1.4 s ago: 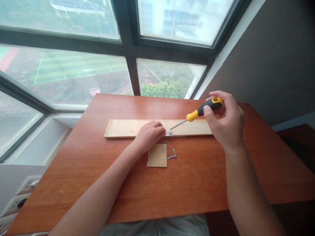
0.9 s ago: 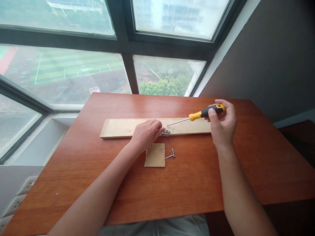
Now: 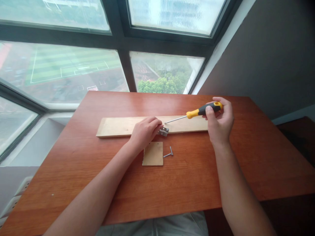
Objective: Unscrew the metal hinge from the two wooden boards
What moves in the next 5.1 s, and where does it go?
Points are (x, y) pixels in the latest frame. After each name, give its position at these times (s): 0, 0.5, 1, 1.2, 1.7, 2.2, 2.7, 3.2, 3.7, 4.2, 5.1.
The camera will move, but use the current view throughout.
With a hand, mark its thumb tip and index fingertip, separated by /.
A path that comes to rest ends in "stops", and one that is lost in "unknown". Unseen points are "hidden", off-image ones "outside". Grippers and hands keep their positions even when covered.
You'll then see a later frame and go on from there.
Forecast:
yellow and black screwdriver: (195, 113) (195, 115) (192, 115) (192, 116) (192, 115) (191, 116) (192, 115) (193, 115) (202, 113) (200, 115) (198, 116)
metal hinge: (163, 131) (163, 131) (163, 131) (163, 132) (163, 132) (163, 132) (163, 131) (163, 131) (164, 131) (164, 131) (169, 137)
silver screw: hidden hidden hidden hidden hidden hidden (161, 126) (170, 152) stops
left hand: (162, 126)/(161, 127) (162, 126)/(163, 123) (161, 125)/(164, 124) (161, 125)/(163, 125) (161, 125)/(163, 125) (160, 128)/(163, 126) (160, 126)/(163, 127) (166, 145)/(170, 149) (166, 132)/(170, 130) (166, 130)/(167, 130) (167, 145)/(169, 147)
right hand: (207, 108)/(213, 100) (208, 108)/(213, 100) (204, 110)/(208, 102) (204, 110)/(206, 102) (205, 109)/(207, 102) (205, 108)/(207, 102) (207, 107)/(209, 102) (208, 107)/(210, 103) (218, 105)/(221, 102) (215, 106)/(217, 102) (212, 107)/(214, 103)

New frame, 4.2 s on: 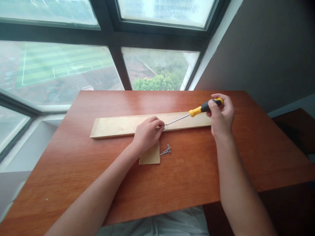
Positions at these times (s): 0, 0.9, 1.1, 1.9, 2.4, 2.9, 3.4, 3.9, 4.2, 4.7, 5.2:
yellow and black screwdriver: (196, 111) (194, 112) (194, 113) (175, 108) (169, 112) (175, 114) (173, 117) stops
long wooden board: (159, 121) (159, 121) (159, 121) (159, 121) (159, 121) (162, 122) (145, 118) (124, 115) stops
small square wooden board: (150, 155) (150, 155) (150, 155) (150, 155) (150, 155) (152, 158) (133, 149) (114, 144) (111, 142) stops
metal hinge: (160, 129) (165, 135) (166, 134) (163, 135) (163, 135) (163, 135) (163, 135) (163, 135) (159, 133) (153, 130) (154, 132)
left hand: (162, 128)/(164, 128) (163, 143)/(166, 145) (162, 144)/(165, 147) (163, 153)/(173, 150) (165, 162)/(170, 149) (154, 140)/(154, 125) (137, 132)/(138, 119) (121, 128)/(120, 117) (171, 153)/(177, 143) (153, 138)/(158, 131) (168, 144)/(175, 134)
right hand: (210, 102)/(213, 98) (207, 103)/(209, 98) (207, 103)/(208, 99) (191, 106)/(185, 110) (181, 114)/(175, 118) (175, 117)/(174, 119) (174, 123)/(175, 122) stops

